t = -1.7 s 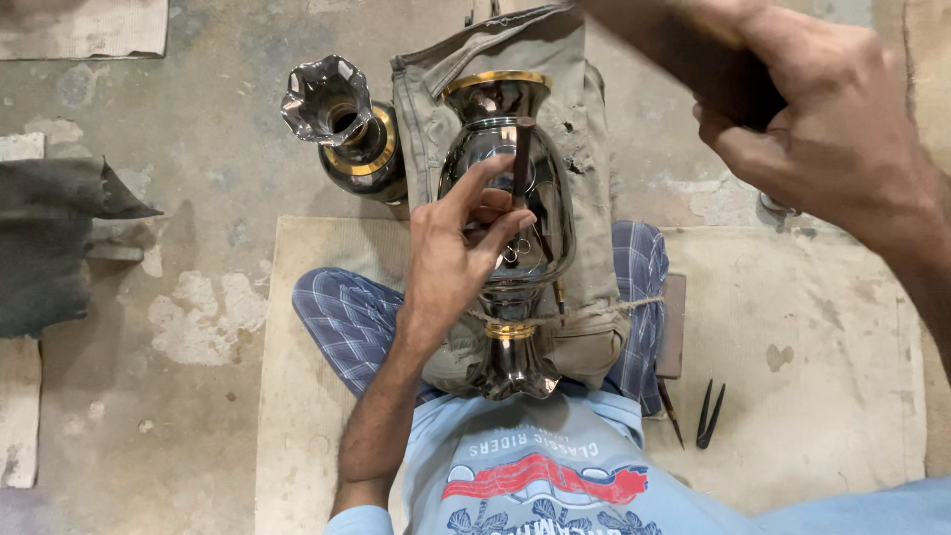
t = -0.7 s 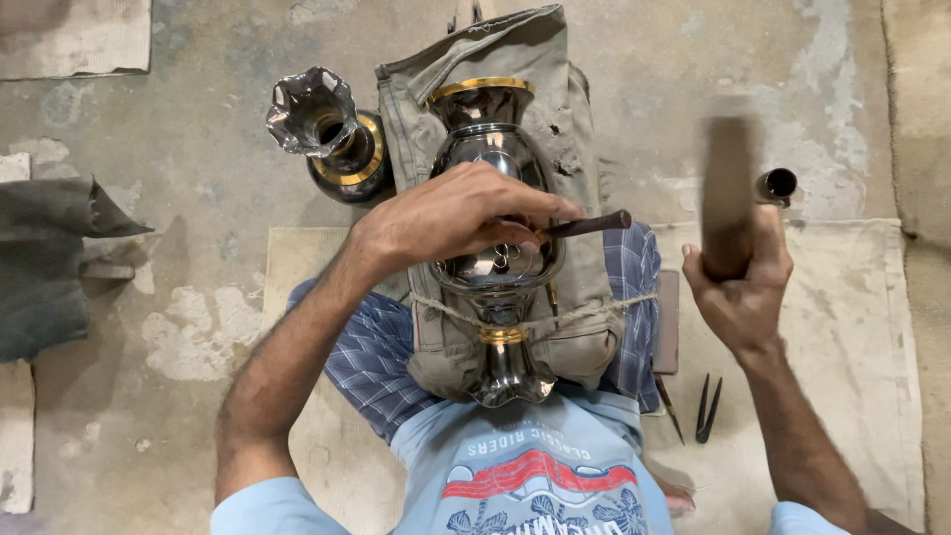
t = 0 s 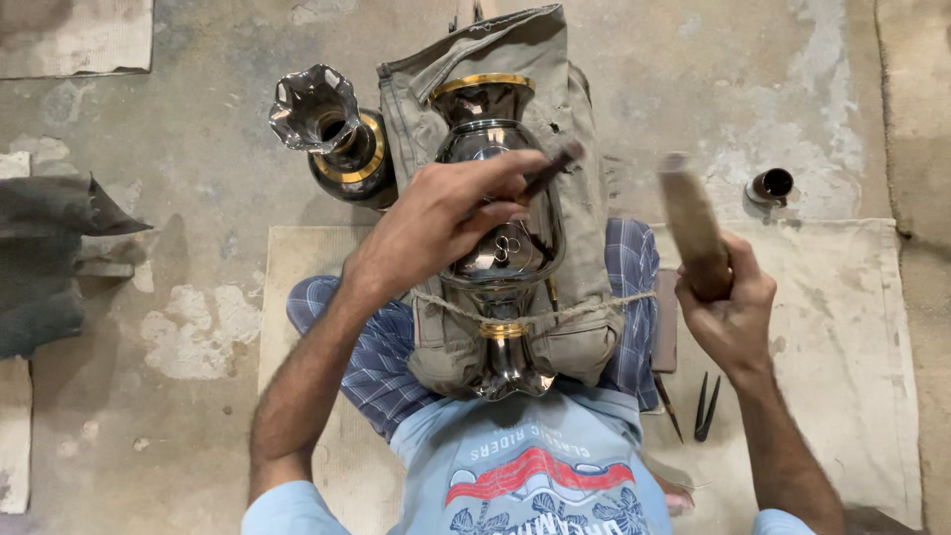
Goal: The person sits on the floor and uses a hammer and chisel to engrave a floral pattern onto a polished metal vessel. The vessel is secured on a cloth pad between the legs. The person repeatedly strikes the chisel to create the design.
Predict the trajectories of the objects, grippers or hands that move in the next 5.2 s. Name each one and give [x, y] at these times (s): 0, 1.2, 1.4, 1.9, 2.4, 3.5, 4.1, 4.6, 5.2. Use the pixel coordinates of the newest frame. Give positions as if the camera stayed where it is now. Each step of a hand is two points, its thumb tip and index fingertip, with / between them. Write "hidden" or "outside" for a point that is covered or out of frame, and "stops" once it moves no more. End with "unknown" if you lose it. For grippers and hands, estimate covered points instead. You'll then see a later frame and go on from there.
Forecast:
dark metal chisel: [542, 178] [495, 183] [496, 180] [516, 185] [537, 193] [556, 217] [568, 221] [575, 245] [575, 263]
wooden striking stick (mallet): [698, 238] [627, 94] [657, 107] [630, 90] [690, 121] [740, 178] [690, 212] [711, 250] [695, 274]
left hand: [521, 224]/[543, 168] [515, 222]/[487, 166] [515, 224]/[488, 169] [522, 227]/[508, 171] [527, 237]/[530, 178] [534, 252]/[554, 194] [540, 259]/[564, 202] [539, 268]/[577, 221] [517, 267]/[583, 240]
right hand: [680, 279]/[701, 246] [704, 146]/[653, 45] [701, 142]/[638, 54] [704, 155]/[660, 61] [709, 180]/[714, 101] [701, 257]/[751, 208] [710, 265]/[727, 213] [693, 279]/[714, 254] [682, 291]/[705, 273]

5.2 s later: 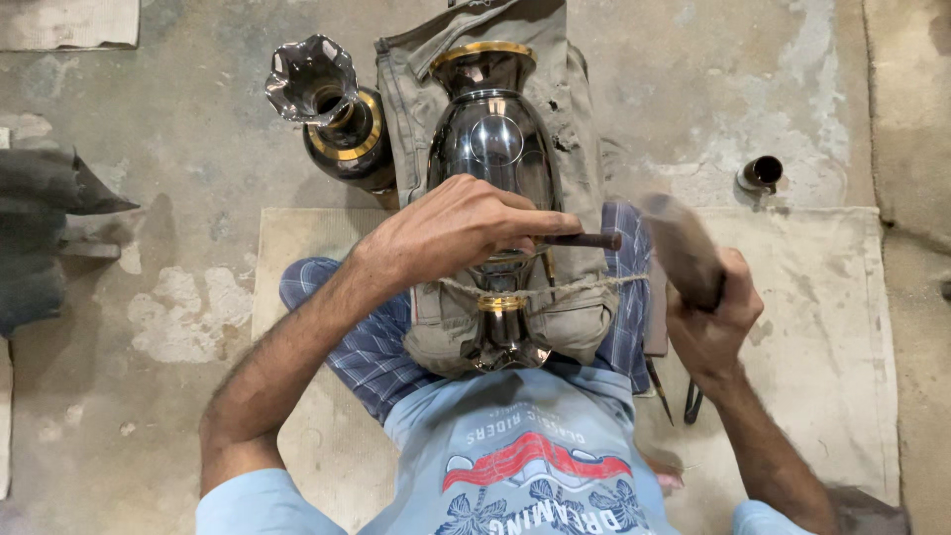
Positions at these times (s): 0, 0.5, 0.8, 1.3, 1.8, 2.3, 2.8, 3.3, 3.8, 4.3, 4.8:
dark metal chisel: [572, 239] [571, 256] [565, 268] [453, 193] [454, 205] [458, 210] [454, 214] [455, 229] [459, 215] [464, 200] [469, 183]
wooden striking stick (mallet): [688, 256] [691, 277] [756, 349] [673, 194] [630, 87] [526, 102] [537, 116] [541, 146] [525, 190] [578, 201] [685, 109]
left hand: [515, 244]/[581, 216] [519, 253]/[580, 233] [504, 247]/[571, 244] [481, 219]/[451, 179] [485, 224]/[449, 189] [487, 226]/[459, 200] [485, 229]/[454, 204] [482, 237]/[449, 217] [477, 254]/[447, 235] [472, 264]/[455, 238] [502, 212]/[462, 164]
right hand: [675, 272]/[698, 254] [675, 278]/[694, 266] [669, 280]/[700, 280] [673, 254]/[692, 190] [698, 135]/[648, 56] [625, 120]/[521, 45] [625, 128]/[532, 50] [590, 140]/[490, 88] [551, 185]/[467, 128] [640, 191]/[543, 136] [700, 123]/[640, 66]

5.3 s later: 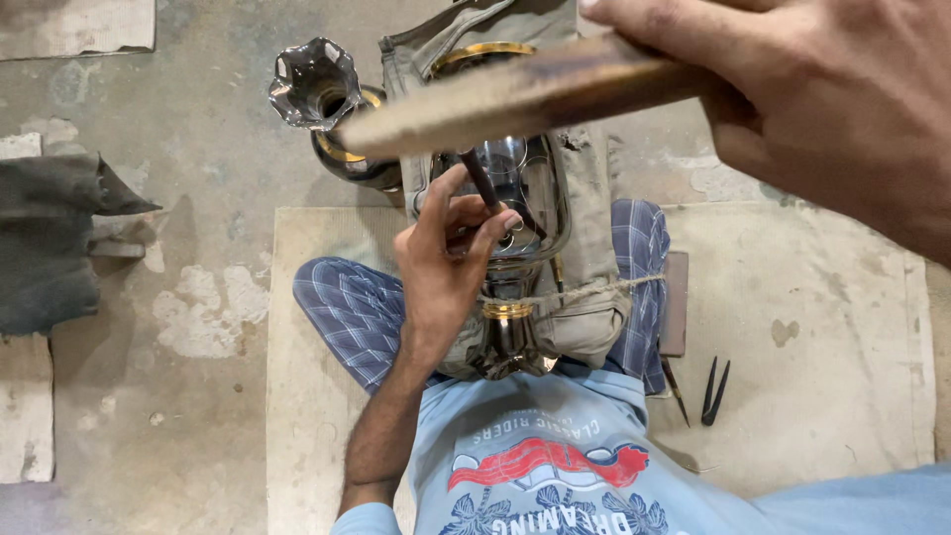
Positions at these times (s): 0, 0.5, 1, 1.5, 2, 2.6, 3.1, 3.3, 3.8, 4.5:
dark metal chisel: [484, 184] [489, 179] [504, 177] [518, 166] [584, 189] [569, 178] [552, 172] [546, 167] [509, 175] [490, 182]
wooden striking stick (mallet): [639, 74] [666, 33] [683, 38] [686, 103] [681, 168] [763, 145] [740, 107] [697, 115] [702, 121] [636, 68]
left hand: [508, 215]/[474, 163] [508, 215]/[478, 163] [515, 218]/[493, 158] [524, 208]/[514, 137] [547, 223]/[588, 164] [538, 222]/[569, 154] [533, 217]/[551, 151] [531, 213]/[542, 154] [521, 214]/[505, 154] [518, 211]/[485, 160]
right hand: [708, 77]/[633, 14] [726, 78]/outside [735, 87]/[672, 11] [749, 152]/[730, 75] [685, 226]/[705, 175] [706, 215]/[741, 181] [727, 172]/[750, 127] [724, 155]/[746, 92] [740, 156]/[716, 82] [703, 96]/[642, 8]

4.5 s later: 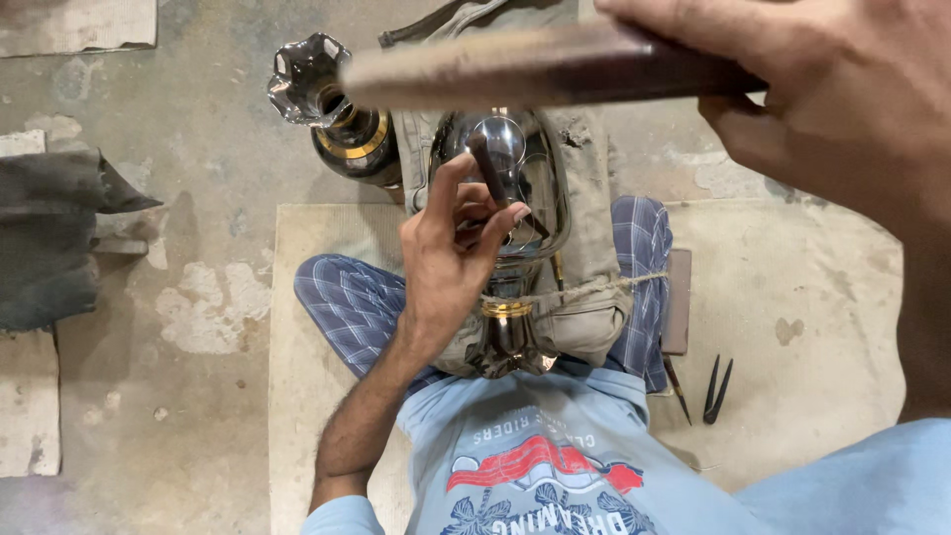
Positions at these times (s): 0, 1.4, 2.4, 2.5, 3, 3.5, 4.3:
dark metal chisel: [492, 180] [582, 188] [591, 209] [592, 212] [589, 221] [581, 227] [358, 147]
wooden striking stick (mallet): [639, 64] [679, 160] [750, 193] [753, 199] [742, 222] [730, 235] [675, 204]
left hand: [519, 208]/[486, 157] [549, 227]/[574, 167] [535, 237]/[587, 187] [533, 237]/[588, 187] [538, 243]/[589, 195] [527, 245]/[582, 201] [411, 158]/[361, 116]
right hand: [708, 93]/[645, 3] [730, 203]/[744, 144] [702, 237]/[736, 207] [699, 246]/[720, 213] [704, 246]/[726, 221] [702, 247]/[721, 227] [630, 276]/[640, 232]

